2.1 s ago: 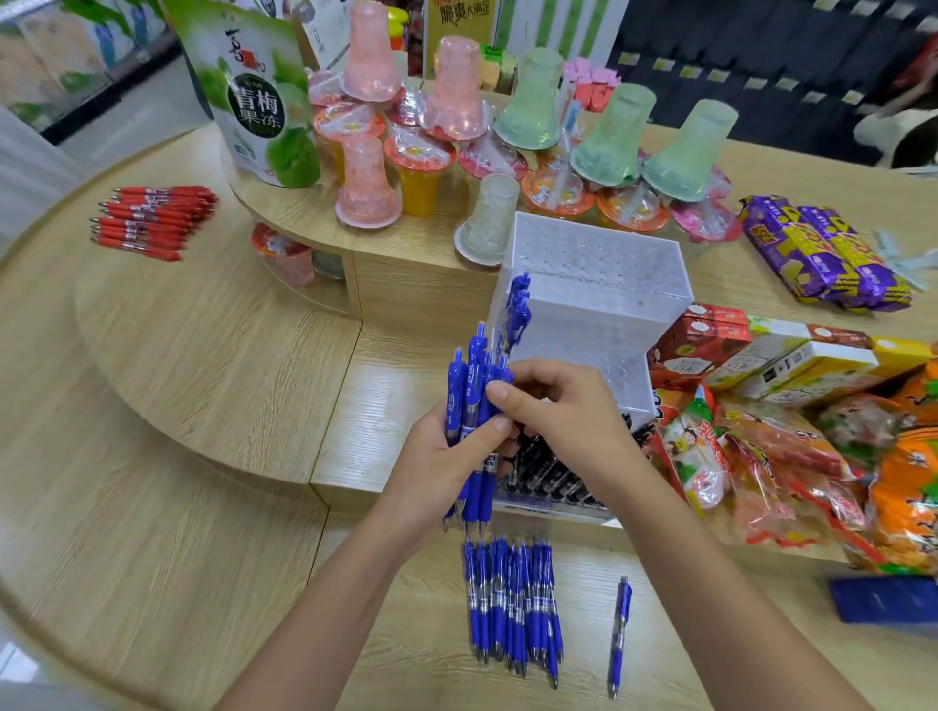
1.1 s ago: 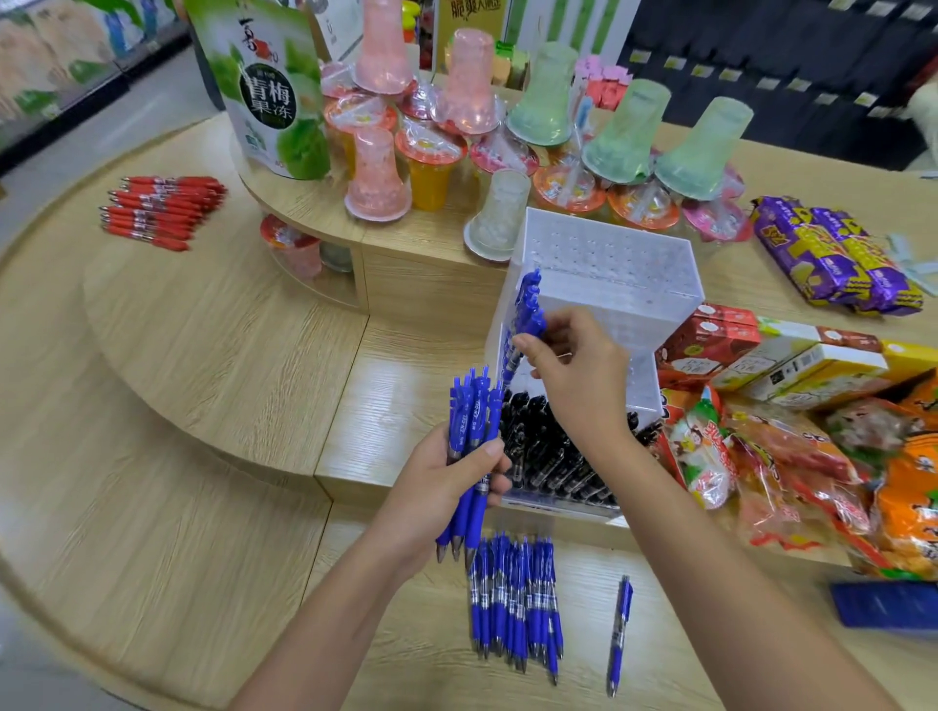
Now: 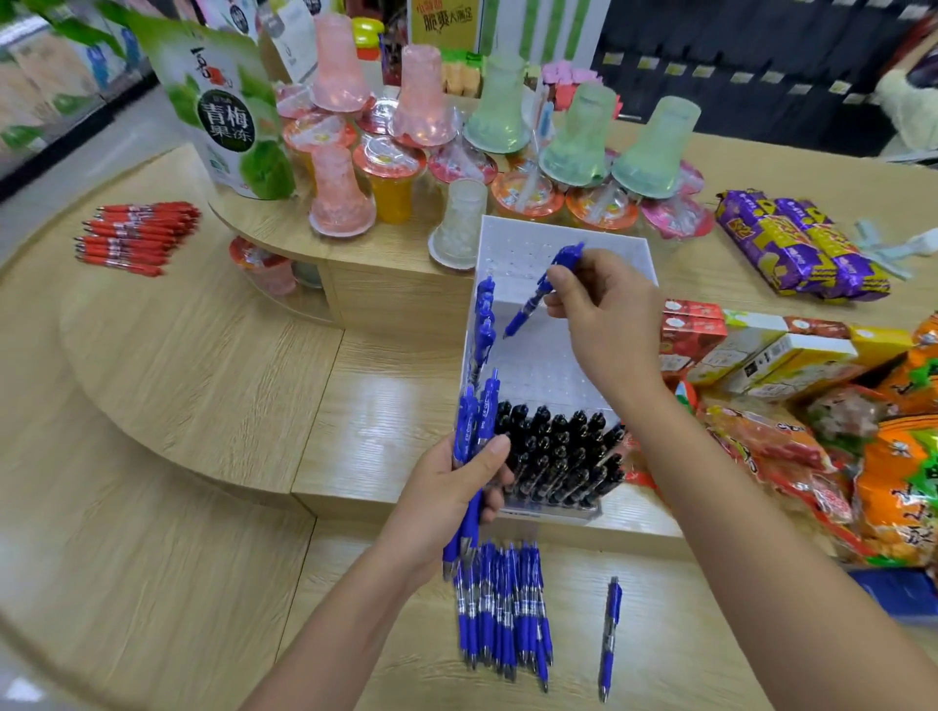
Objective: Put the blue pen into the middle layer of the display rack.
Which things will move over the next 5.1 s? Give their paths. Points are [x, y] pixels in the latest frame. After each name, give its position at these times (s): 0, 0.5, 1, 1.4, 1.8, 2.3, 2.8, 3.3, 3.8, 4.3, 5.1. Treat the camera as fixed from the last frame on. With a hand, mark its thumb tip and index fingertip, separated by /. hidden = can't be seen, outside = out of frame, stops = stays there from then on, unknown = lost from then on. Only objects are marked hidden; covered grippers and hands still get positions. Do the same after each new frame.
bunch of blue pens: [471, 466] [456, 472] [477, 452] [485, 450] [450, 468] [461, 462] [470, 484] [451, 489] [455, 485] [480, 474] hidden
blue pen: [542, 290] [495, 321] [498, 312] [498, 312] [498, 312] hidden hidden hidden hidden hidden hidden
blue pen: hidden hidden hidden [534, 400] [520, 310] [499, 325] hidden hidden hidden hidden hidden
blue pen: hidden hidden hidden hidden hidden hidden [536, 393] [508, 324] [497, 348] hidden hidden
blue pen: hidden hidden hidden hidden hidden hidden hidden hidden hidden [493, 443] [497, 363]
left hand: [508, 439]/[507, 456] [475, 445]/[485, 451] [501, 435]/[512, 428] [513, 424]/[529, 429] [482, 437]/[493, 438] [486, 436]/[501, 430] [505, 453]/[520, 457] [483, 461]/[503, 471] [486, 457]/[506, 462] [517, 450]/[530, 470] [461, 434]/[476, 462]
right hand: [557, 269]/[552, 270] [505, 295]/[508, 315] [527, 340]/[522, 364] [551, 341]/[548, 352] [538, 286]/[538, 277] [523, 316]/[522, 315] [539, 362]/[537, 373] [515, 305]/[518, 312] [495, 340]/[512, 353] [501, 402]/[499, 410] [497, 343]/[508, 337]

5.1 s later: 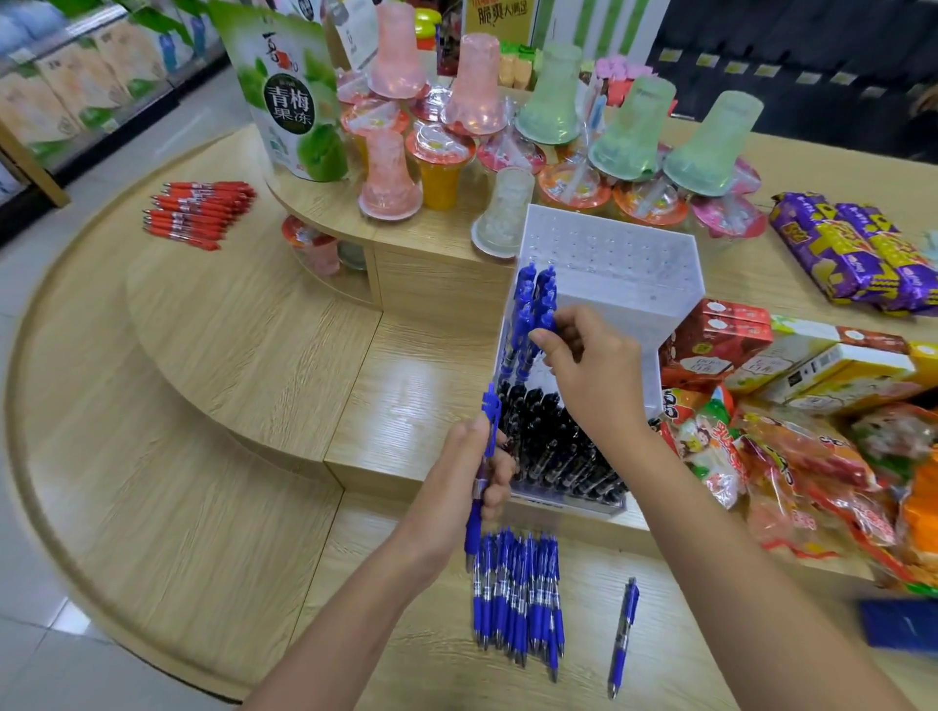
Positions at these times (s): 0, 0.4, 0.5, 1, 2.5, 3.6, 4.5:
bunch of blue pens: [497, 592] [497, 592] [497, 592] [497, 592] [497, 592] [497, 592] [500, 572]
blue pen: [623, 635] [623, 635] [623, 635] [623, 635] [623, 635] [623, 635] [579, 570]
blue pen: [482, 472] [511, 411] [530, 389] [581, 255] [546, 297] [547, 311] [547, 311]
left hand: [495, 412]/[507, 441] [535, 388]/[542, 386] [558, 365]/[562, 355] [617, 243]/[613, 223] [587, 267]/[583, 256] [568, 568]/[563, 571] [531, 601]/[470, 562]
right hand: [535, 329]/[546, 324] [550, 339]/[561, 337] [584, 343]/[590, 346] [703, 428]/[695, 429] [663, 462]/[653, 451] [616, 583]/[607, 577] [528, 590]/[587, 577]

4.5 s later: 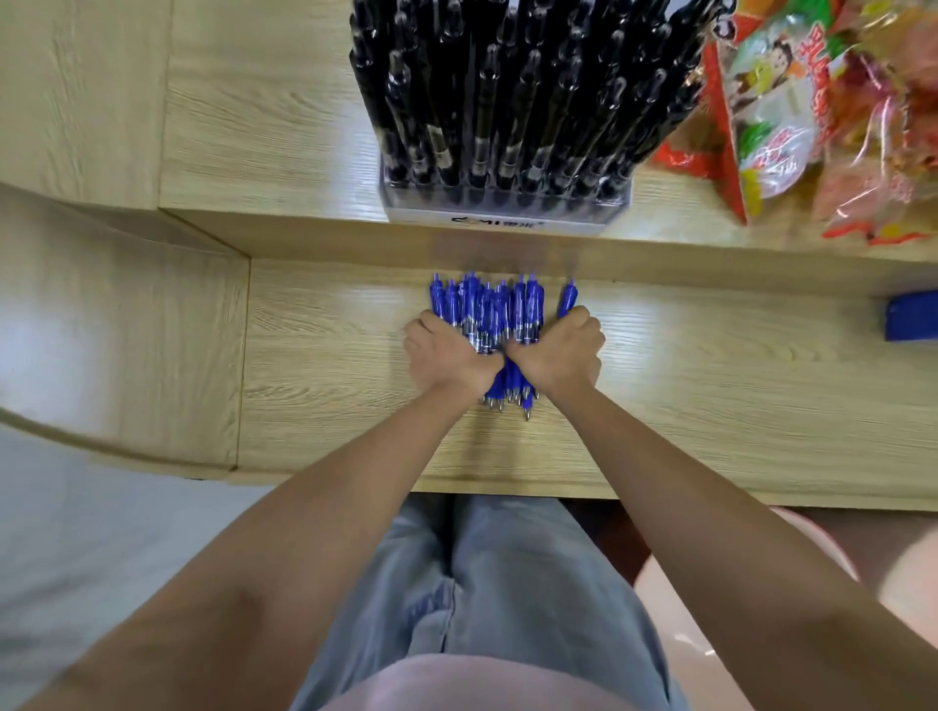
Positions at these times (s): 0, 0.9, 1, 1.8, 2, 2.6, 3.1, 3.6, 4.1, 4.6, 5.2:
bunch of blue pens: [466, 325] [470, 326] [472, 325] [480, 320] [475, 317] [396, 357] [398, 353] [365, 319] outside outside outside
small bunch of blue pens: [523, 340] [532, 345] [533, 346] [538, 346] [529, 347] [452, 335] [453, 365] stops
blue pen: hidden hidden hidden hidden hidden hidden [468, 320] outside outside outside hidden
left hand: [506, 350]/[431, 319] [505, 338]/[430, 313] [507, 339]/[434, 312] [471, 341]/[450, 314] [478, 338]/[457, 321] [424, 366]/[423, 358] [433, 351]/[433, 341] [448, 298]/[440, 323] outside/[299, 8] outside outside
right hand: [502, 340]/[573, 317] [505, 340]/[561, 317] [507, 340]/[561, 318] [517, 335]/[557, 324] [511, 343]/[547, 324] [454, 344]/[486, 307] [475, 322]/[479, 323] outside outside outside outside

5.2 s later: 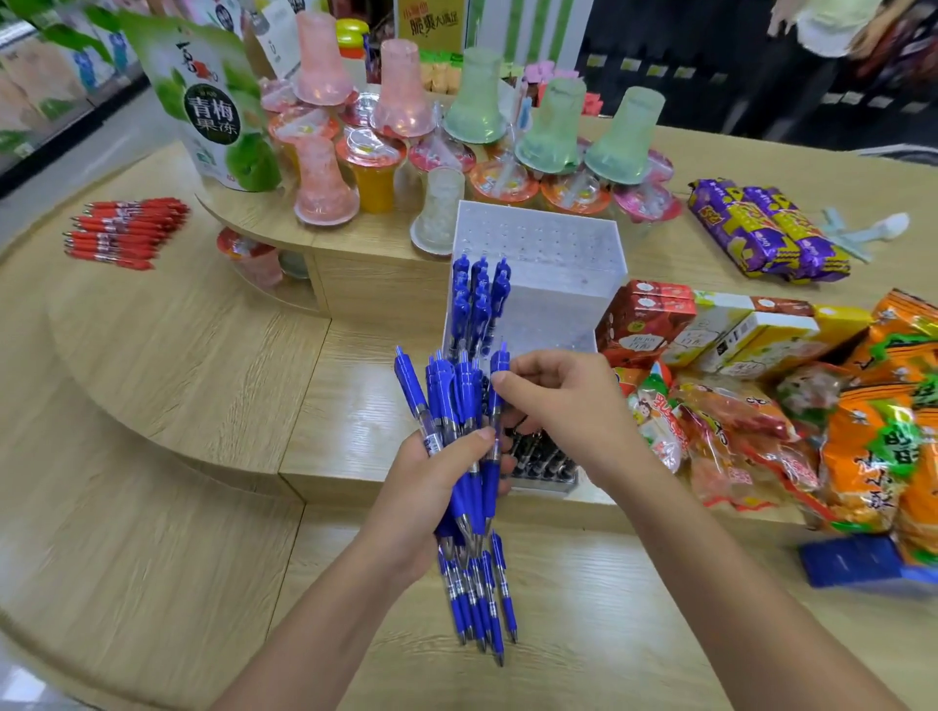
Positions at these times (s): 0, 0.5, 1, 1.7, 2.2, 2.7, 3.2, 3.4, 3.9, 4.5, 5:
bunch of blue pens: [459, 447] [427, 447] [423, 447] [439, 438] [431, 459] [420, 459] [441, 437] [481, 423] [519, 428] [477, 415] [472, 414]
blue pen: [495, 428] [515, 302] [497, 313] hidden hidden hidden hidden hidden hidden hidden hidden
blue pen: hidden hidden hidden [474, 434] [539, 313] [498, 328] [486, 327] hidden hidden hidden hidden
blue pen: hidden hidden hidden hidden hidden hidden hidden [465, 386] [554, 323] [529, 269] [512, 292]
left hand: [491, 431]/[499, 425] [465, 436]/[471, 422] [459, 435]/[463, 425] [481, 419]/[488, 412] [476, 440]/[480, 438] [466, 434]/[465, 443] [484, 427]/[482, 434] [525, 417]/[518, 426] [576, 387]/[566, 407] [506, 383]/[514, 403] [501, 375]/[499, 380]
right hand: [494, 377]/[493, 387] [525, 274]/[526, 277] [508, 288]/[511, 293] [479, 366]/[477, 374] [562, 268]/[557, 265] [508, 302]/[513, 297] [497, 308]/[506, 307] [466, 303]/[463, 296] [594, 223]/[591, 225] [540, 231]/[540, 230] [514, 269]/[513, 265]

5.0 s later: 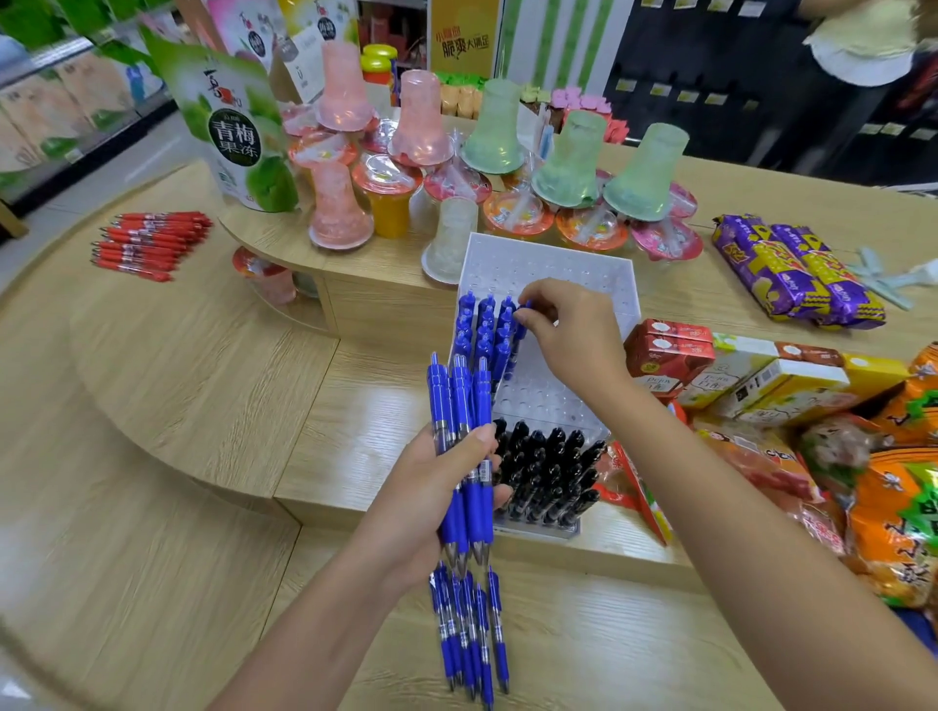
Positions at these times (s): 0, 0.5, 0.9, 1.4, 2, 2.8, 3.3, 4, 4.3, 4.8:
bunch of blue pens: [465, 463] [483, 475] [462, 463] [449, 465] [453, 461] [447, 476] [436, 479] [478, 459] [469, 461] [433, 488]
blue pen: hidden [511, 469] [562, 395] [533, 321] [517, 349] hidden hidden hidden hidden hidden
blue pen: hidden hidden hidden hidden hidden [565, 342] [519, 354] hidden hidden hidden
blue pen: hidden hidden hidden hidden hidden hidden hidden [503, 458] [504, 465] [548, 346]
left hand: [496, 426]/[496, 427] [517, 450]/[524, 441] [480, 424]/[491, 425] [466, 427]/[473, 426] [471, 428]/[477, 430] [470, 441]/[491, 442] [462, 446]/[475, 445] [506, 434]/[515, 422] [504, 447]/[518, 439] [456, 432]/[475, 440]
right hand: [521, 307]/[520, 302] [507, 395]/[508, 406] [583, 324]/[578, 341] [544, 290]/[544, 300] [515, 330]/[530, 329] [595, 297]/[582, 314] [527, 328]/[534, 328] [518, 403]/[523, 403] [520, 396]/[523, 405] [567, 312]/[568, 308]

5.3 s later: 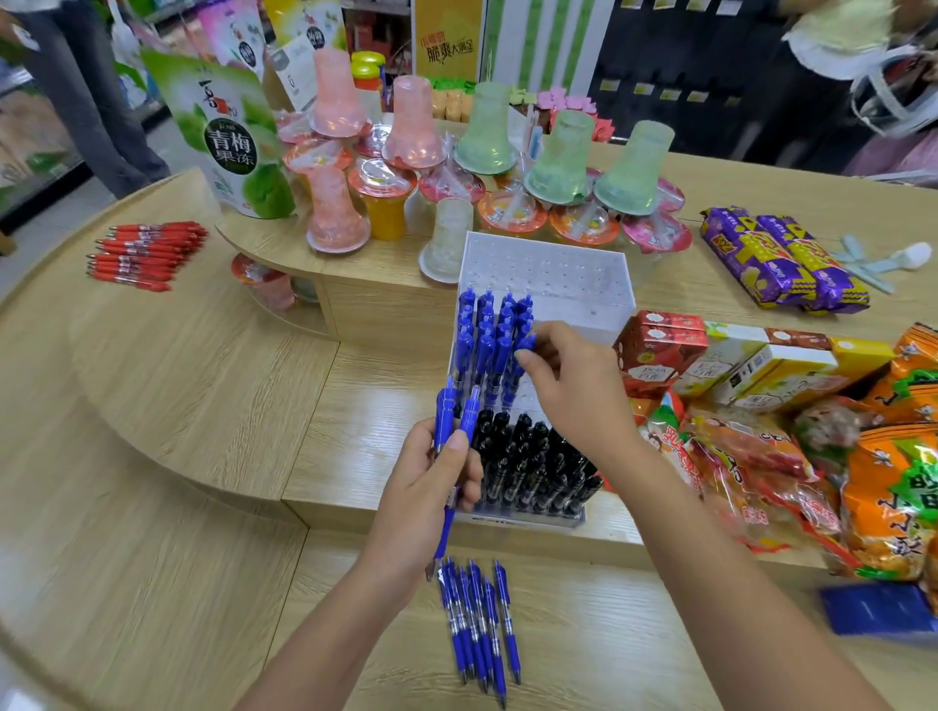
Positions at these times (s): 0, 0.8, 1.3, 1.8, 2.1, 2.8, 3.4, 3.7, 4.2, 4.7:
blue pen: hidden [528, 409] [561, 236] [530, 293] [526, 316] [527, 344] stops
blue pen: hidden [555, 404] [602, 289] [550, 316] [550, 318] [541, 347] [546, 341] stops
left hand: [465, 432]/[480, 428] [563, 406]/[582, 405] [607, 238]/[620, 230] [565, 275]/[553, 265] [557, 290]/[553, 286] [564, 291]/[556, 289] [464, 497]/[457, 496] [452, 626]/[437, 607] [482, 609]/[485, 617] [489, 608]/[493, 623]
right hand: [521, 348]/[527, 343] [559, 396]/[556, 404] [646, 242]/[645, 240] [581, 286]/[577, 274] [580, 284]/[572, 275] [559, 309]/[559, 301] [626, 476]/[622, 476] [533, 616]/[521, 603] [494, 629]/[481, 621] [490, 641]/[469, 628]

